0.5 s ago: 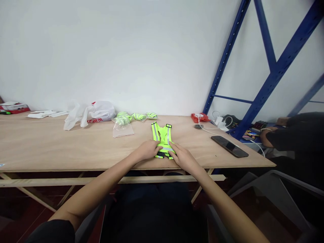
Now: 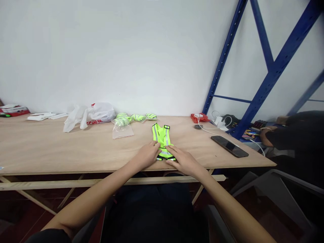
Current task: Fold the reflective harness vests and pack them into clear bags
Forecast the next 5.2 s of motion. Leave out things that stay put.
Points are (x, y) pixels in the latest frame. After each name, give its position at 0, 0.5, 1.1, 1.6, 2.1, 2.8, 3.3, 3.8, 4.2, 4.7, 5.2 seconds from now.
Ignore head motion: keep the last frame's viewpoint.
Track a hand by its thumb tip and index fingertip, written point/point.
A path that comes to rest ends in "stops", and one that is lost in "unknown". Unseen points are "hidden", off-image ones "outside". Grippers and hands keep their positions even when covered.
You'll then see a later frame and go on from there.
neon yellow reflective harness vest: (163, 142) (160, 141) (161, 142) (161, 142) (163, 143) (162, 142) (164, 144) (165, 152) (166, 149) (165, 147) (167, 153)
left hand: (160, 150)/(160, 150) (162, 154)/(160, 154) (163, 160)/(164, 150) (162, 158)/(164, 149) (162, 151)/(158, 154) (160, 142)/(157, 143) (164, 156)/(160, 154) (161, 169)/(162, 164) (163, 159)/(161, 158) (161, 138)/(161, 139) (167, 169)/(162, 156)
right hand: (167, 161)/(163, 147) (167, 158)/(163, 149) (168, 159)/(164, 150) (170, 156)/(165, 150) (170, 156)/(168, 153) (168, 145)/(164, 145) (168, 156)/(164, 152) (170, 170)/(166, 160) (172, 160)/(169, 155) (168, 142)/(167, 143) (167, 166)/(167, 152)

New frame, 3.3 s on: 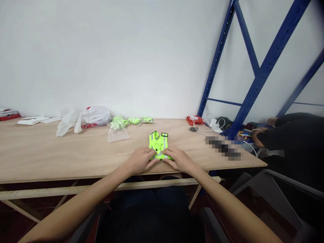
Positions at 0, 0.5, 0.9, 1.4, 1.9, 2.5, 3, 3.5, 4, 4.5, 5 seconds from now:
neon yellow reflective harness vest: (159, 146) (161, 154) (161, 151) (160, 149) (162, 156) (161, 154) (162, 153) (162, 152) (161, 150) (157, 149) (157, 149)
left hand: (159, 159)/(156, 157) (156, 172)/(158, 167) (159, 162)/(157, 161) (157, 141)/(157, 141) (163, 171)/(157, 159) (161, 149)/(156, 155) (157, 145)/(156, 147) (156, 144)/(158, 146) (156, 141)/(156, 142) (154, 139)/(153, 139) (152, 139)/(153, 142)
right hand: (163, 159)/(160, 155) (165, 173)/(161, 163) (167, 163)/(164, 158) (163, 145)/(163, 146) (163, 169)/(163, 155) (163, 153)/(164, 154) (162, 149)/(164, 150) (162, 150)/(168, 153) (160, 148)/(164, 145) (154, 147)/(155, 143) (154, 148)/(155, 143)

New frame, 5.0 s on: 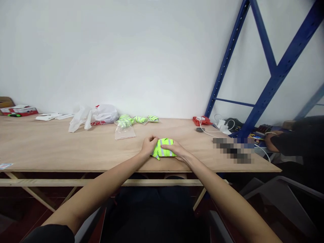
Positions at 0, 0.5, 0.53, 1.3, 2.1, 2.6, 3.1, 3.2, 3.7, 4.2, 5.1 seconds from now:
neon yellow reflective harness vest: (163, 148) (160, 150) (160, 149) (159, 151) (166, 150) (165, 153) (162, 152) (163, 153) (176, 156) (178, 156) (173, 159)
clear plastic bag: (125, 132) (125, 132) (125, 132) (125, 132) (125, 132) (125, 132) (125, 132) (125, 130) (139, 142) (138, 145) (155, 151)
right hand: (160, 147)/(161, 142) (160, 150)/(166, 146) (160, 150)/(166, 146) (161, 153)/(166, 148) (165, 152)/(171, 147) (163, 156)/(161, 143) (163, 155)/(160, 146) (163, 156)/(159, 147) (175, 159)/(172, 149) (178, 159)/(174, 151) (174, 159)/(169, 151)

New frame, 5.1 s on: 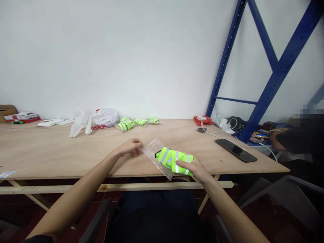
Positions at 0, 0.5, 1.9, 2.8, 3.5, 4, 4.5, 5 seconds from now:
left hand: (147, 145)/(143, 147) (159, 139)/(157, 140) (160, 136)/(156, 136) (147, 148)/(147, 144) (160, 145)/(153, 146) (157, 149)/(156, 145) (156, 147)/(156, 143) (159, 142)/(155, 143)

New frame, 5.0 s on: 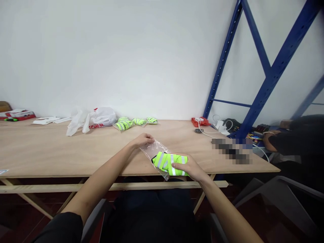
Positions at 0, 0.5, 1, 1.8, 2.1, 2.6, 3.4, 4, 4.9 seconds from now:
neon yellow reflective harness vest: (170, 163) (170, 164) (182, 157) (191, 154) (191, 154) (178, 161) (176, 159) (172, 159) (165, 155)
clear plastic bag: (154, 151) (156, 150) (151, 150) (160, 154) (161, 151) (161, 156) stops
left hand: (157, 142)/(153, 143) (156, 139)/(157, 139) (149, 137)/(146, 131) (165, 165)/(174, 142) (167, 160)/(173, 138) (170, 170)/(180, 146) (172, 172)/(179, 150) (168, 169)/(175, 150) (164, 169)/(173, 152)
right hand: (171, 166)/(167, 156) (171, 166)/(167, 157) (181, 158)/(178, 151) (190, 153)/(190, 148) (190, 156)/(189, 147) (183, 165)/(172, 158) (179, 168)/(177, 151) (181, 165)/(174, 156) (172, 160)/(165, 157)

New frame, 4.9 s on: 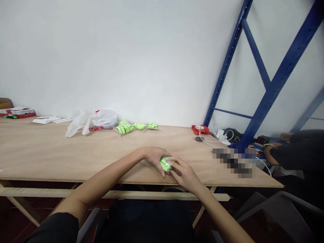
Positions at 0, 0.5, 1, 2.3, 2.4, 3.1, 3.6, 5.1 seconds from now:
neon yellow reflective harness vest: (165, 163) (162, 162) (152, 155) (157, 160) (157, 159) (166, 144) (159, 144) (161, 148)
clear plastic bag: (160, 162) (161, 163) (154, 158) (160, 162) (160, 162) (165, 143) (159, 142) (161, 147)
left hand: (164, 179)/(173, 161) (169, 180)/(176, 162) (174, 173)/(179, 157) (167, 159)/(171, 158) (167, 167)/(171, 162) (165, 123)/(160, 127) (159, 130)/(159, 130) (154, 132)/(151, 136)
right hand: (172, 169)/(165, 166) (169, 170)/(164, 169) (168, 173)/(160, 169) (178, 171)/(173, 161) (179, 169)/(176, 158) (176, 128)/(175, 127) (164, 130)/(164, 130) (170, 132)/(171, 135)

